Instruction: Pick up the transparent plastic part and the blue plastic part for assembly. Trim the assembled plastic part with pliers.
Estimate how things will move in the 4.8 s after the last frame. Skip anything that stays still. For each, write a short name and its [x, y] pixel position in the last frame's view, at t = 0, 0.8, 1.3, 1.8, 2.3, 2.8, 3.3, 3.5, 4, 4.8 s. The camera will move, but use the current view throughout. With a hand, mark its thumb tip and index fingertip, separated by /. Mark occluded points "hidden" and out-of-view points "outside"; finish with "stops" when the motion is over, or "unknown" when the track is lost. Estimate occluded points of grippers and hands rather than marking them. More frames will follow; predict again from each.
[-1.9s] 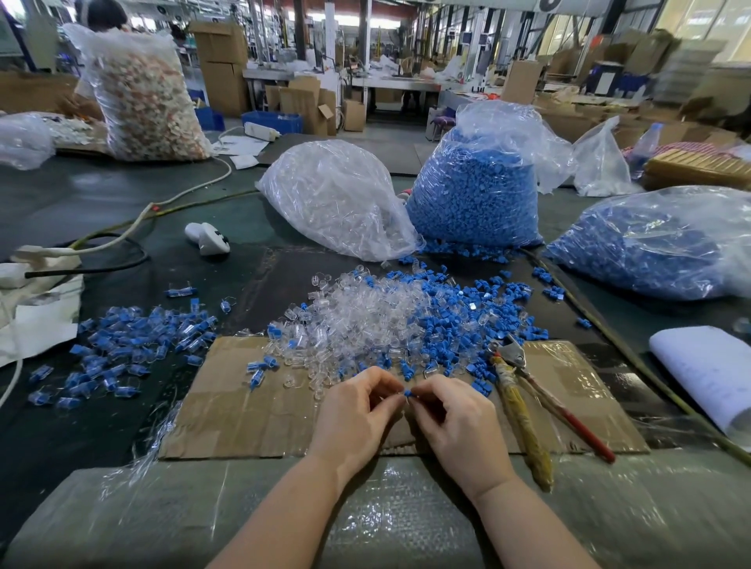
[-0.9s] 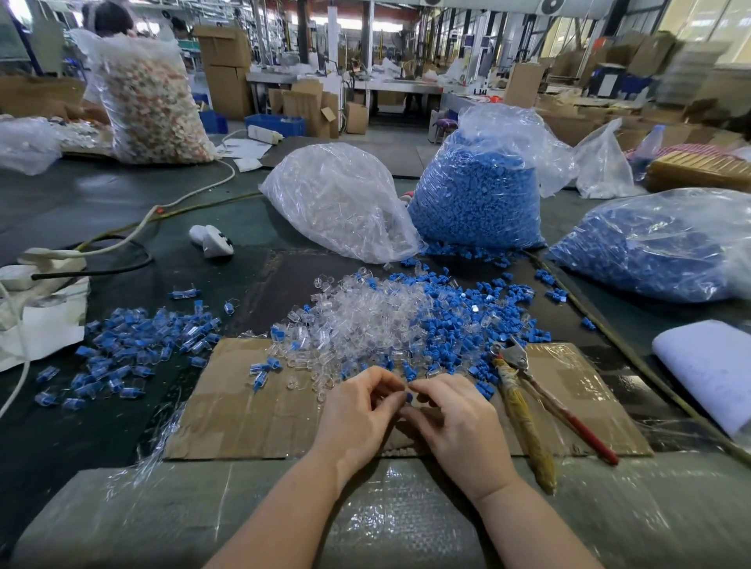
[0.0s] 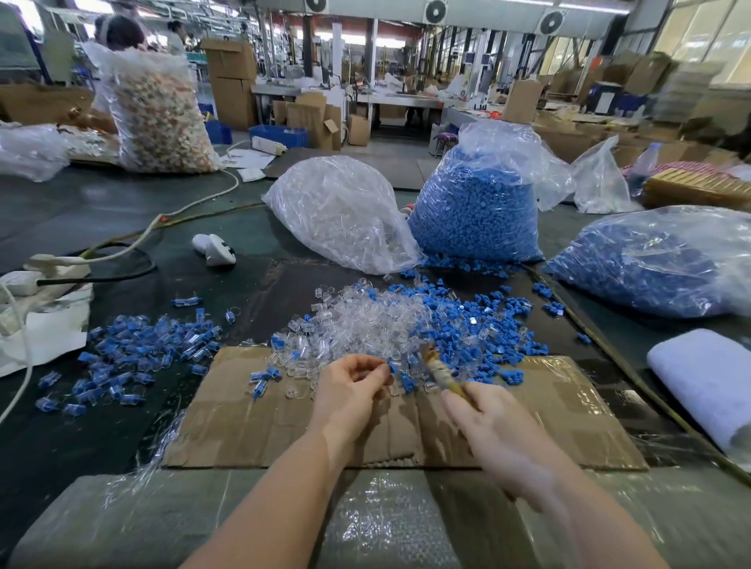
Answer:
pliers with yellow and red handles: [447, 379] [426, 400] [423, 403] [420, 404] [416, 406] [475, 381] [498, 389] [497, 390] [513, 410] [513, 410]
small blue plastic part: [391, 367] [381, 363] [381, 365] [377, 367] [374, 367] hidden hidden hidden hidden hidden
left hand: [386, 369]/[389, 366] [374, 359]/[376, 359] [375, 362]/[377, 360] [370, 364]/[373, 362] [368, 362]/[370, 360] [249, 367]/[254, 369] [280, 369]/[273, 359] [266, 367]/[260, 360] [385, 381]/[384, 367] [405, 392]/[400, 383]
right hand: [440, 381]/[453, 413] [431, 431]/[425, 427] [425, 414]/[422, 421] [427, 434]/[421, 429] [413, 426]/[400, 424] [472, 403]/[487, 358] [476, 396]/[516, 367] [476, 394]/[520, 365] [414, 391]/[415, 376] [420, 399]/[408, 368]

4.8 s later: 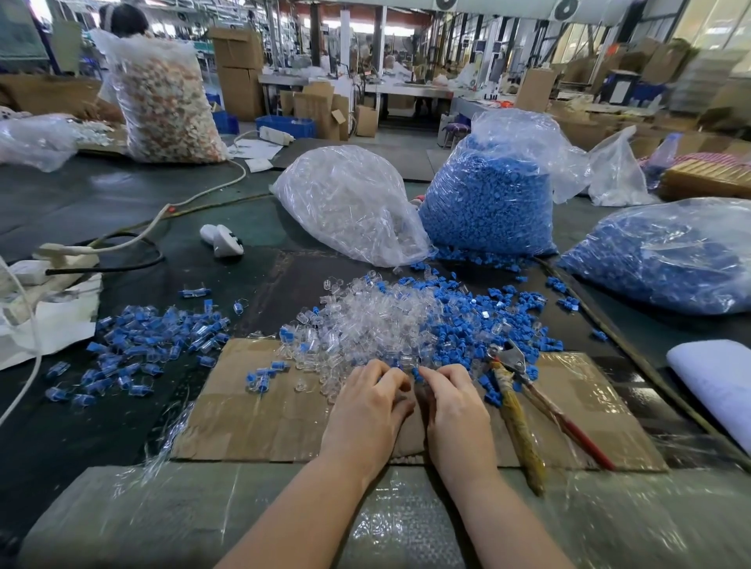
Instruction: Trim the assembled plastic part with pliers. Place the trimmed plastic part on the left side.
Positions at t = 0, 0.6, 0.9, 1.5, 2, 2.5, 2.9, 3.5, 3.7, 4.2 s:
small blue plastic part: [418, 375] [416, 381] [415, 383] [412, 389] [406, 388] [405, 390] [405, 391] [406, 391] [405, 391] [403, 385]
left hand: [416, 388]/[411, 378] [394, 375]/[403, 373] [392, 378]/[405, 377] [394, 384]/[398, 384] [395, 387]/[399, 386] [397, 388]/[402, 386] [397, 389]/[402, 388] [395, 385]/[402, 384] [397, 385]/[401, 384] [398, 383]/[395, 381]
right hand: [431, 394]/[419, 363] [423, 393]/[410, 376] [420, 396]/[412, 381] [418, 393]/[412, 386] [409, 388]/[414, 397] [406, 398]/[419, 408] [404, 394]/[413, 404] [394, 400]/[397, 383] [393, 399]/[399, 382] [430, 392]/[437, 363]

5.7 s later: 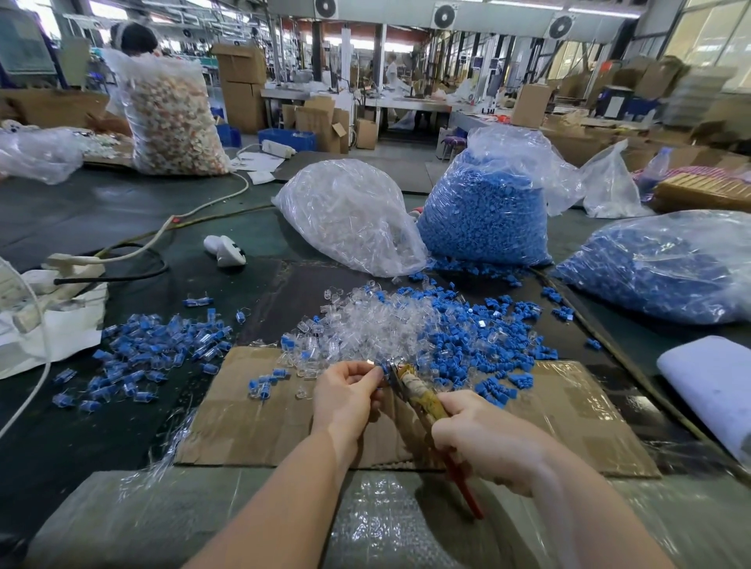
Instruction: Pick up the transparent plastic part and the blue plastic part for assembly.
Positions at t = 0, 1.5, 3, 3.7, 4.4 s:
pliers with yellow and red handles: [429, 408] [439, 397] [511, 402] stops
left hand: [378, 368]/[378, 371] [370, 372]/[375, 371] [385, 380]/[385, 363] [381, 373]/[381, 358] [387, 382]/[385, 363]
right hand: [437, 437]/[423, 431] [442, 434]/[421, 392] [433, 393]/[426, 363] [436, 377]/[431, 353] [430, 382]/[427, 366]

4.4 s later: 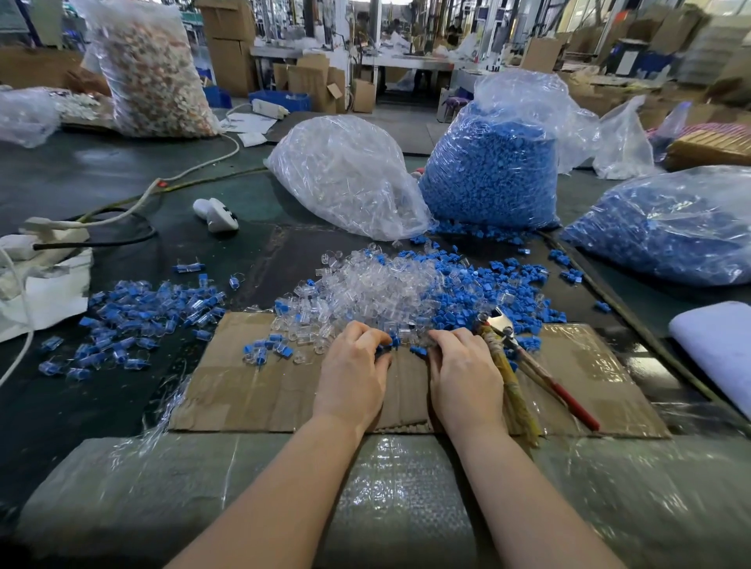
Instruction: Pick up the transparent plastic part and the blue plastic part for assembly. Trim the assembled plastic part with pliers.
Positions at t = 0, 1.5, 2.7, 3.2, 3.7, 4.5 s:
small blue plastic part: [419, 351] [419, 351] [405, 346] [401, 351] stops
small transparent plastic part: hidden [405, 353] [391, 347] stops
left hand: [388, 346]/[386, 327] [410, 350]/[415, 326] [389, 347]/[396, 340] [393, 352]/[401, 348] stops
right hand: [434, 347]/[430, 330] [430, 359]/[419, 348] [414, 353]/[409, 345] [402, 361]/[403, 354] [398, 363]/[399, 349] [453, 351]/[477, 321]

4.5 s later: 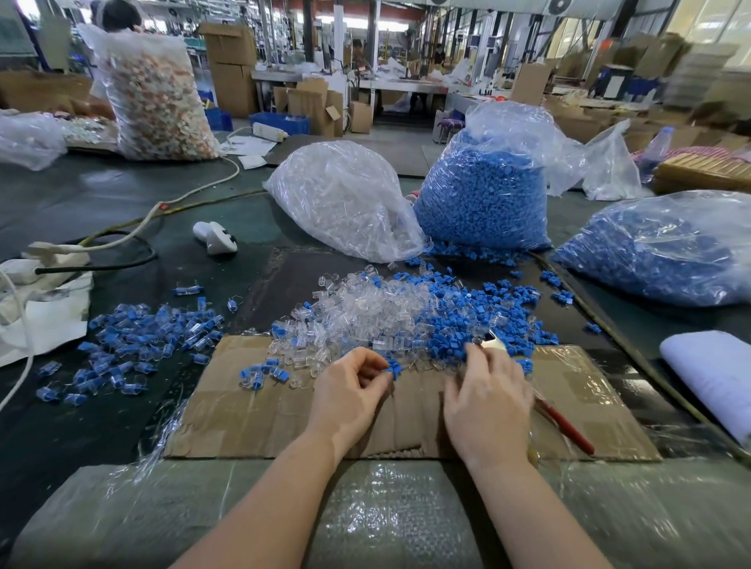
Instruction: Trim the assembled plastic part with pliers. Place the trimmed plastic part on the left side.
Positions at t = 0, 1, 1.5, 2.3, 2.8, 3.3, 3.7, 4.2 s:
pliers with yellow and red handles: [540, 405] [443, 386] [428, 386] [415, 385] [472, 372] [499, 373] [512, 388] [512, 388]
small blue plastic part: [393, 372] [396, 338] [382, 339] hidden hidden hidden hidden hidden
small transparent plastic part: [388, 372] [390, 338] [377, 341] hidden hidden hidden hidden hidden
left hand: [391, 373]/[392, 370] [393, 338]/[392, 335] [374, 347]/[375, 343] [359, 342]/[361, 338] [288, 344]/[288, 334] [388, 365]/[392, 334] [389, 370]/[390, 343] [380, 369]/[386, 357]
right hand: [446, 374]/[469, 344] [432, 382]/[441, 399] [426, 409]/[419, 404] [409, 417]/[398, 401] [461, 379]/[486, 341] [481, 369]/[517, 345] [452, 351]/[453, 328] [443, 354]/[437, 347]

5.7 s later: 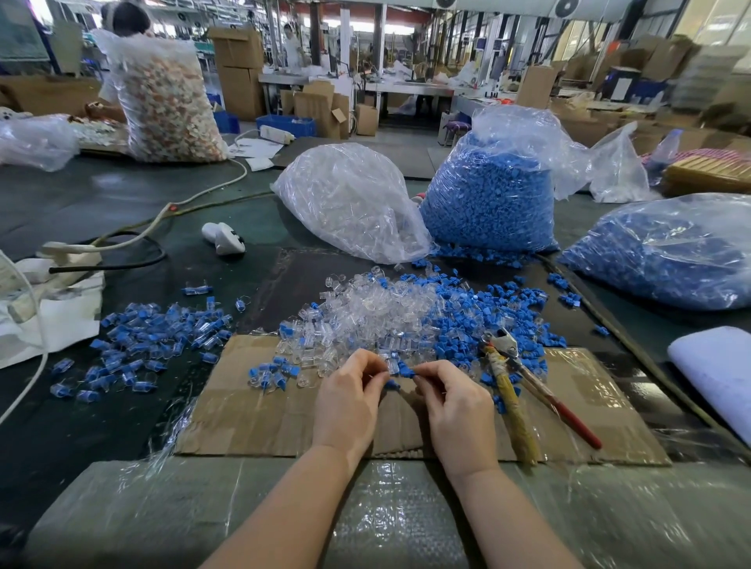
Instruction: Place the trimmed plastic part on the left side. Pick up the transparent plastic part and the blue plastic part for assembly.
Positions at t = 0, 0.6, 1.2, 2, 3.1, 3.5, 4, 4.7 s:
pliers with yellow and red handles: [516, 386] [516, 386] [516, 386] [516, 386] [421, 374] [418, 372] [418, 380] [459, 357]
small blue plastic part: [410, 373] [402, 380] [398, 379] [397, 380] [383, 342] [380, 338] [379, 343] hidden
small transparent plastic part: [391, 371] [396, 383] [392, 378] [393, 379] [379, 342] [375, 339] [375, 345] hidden
left hand: [387, 369]/[391, 371] [396, 378]/[404, 375] [391, 374]/[400, 374] [395, 377]/[397, 373] [377, 343]/[377, 341] [372, 342]/[373, 340] [368, 348]/[372, 343] [278, 337]/[284, 335]
right hand: [417, 377]/[411, 373] [402, 383]/[408, 391] [396, 390]/[395, 374] [416, 379]/[419, 357] [419, 389]/[430, 403] [424, 400]/[425, 399] [423, 408]/[426, 410] [458, 385]/[464, 335]

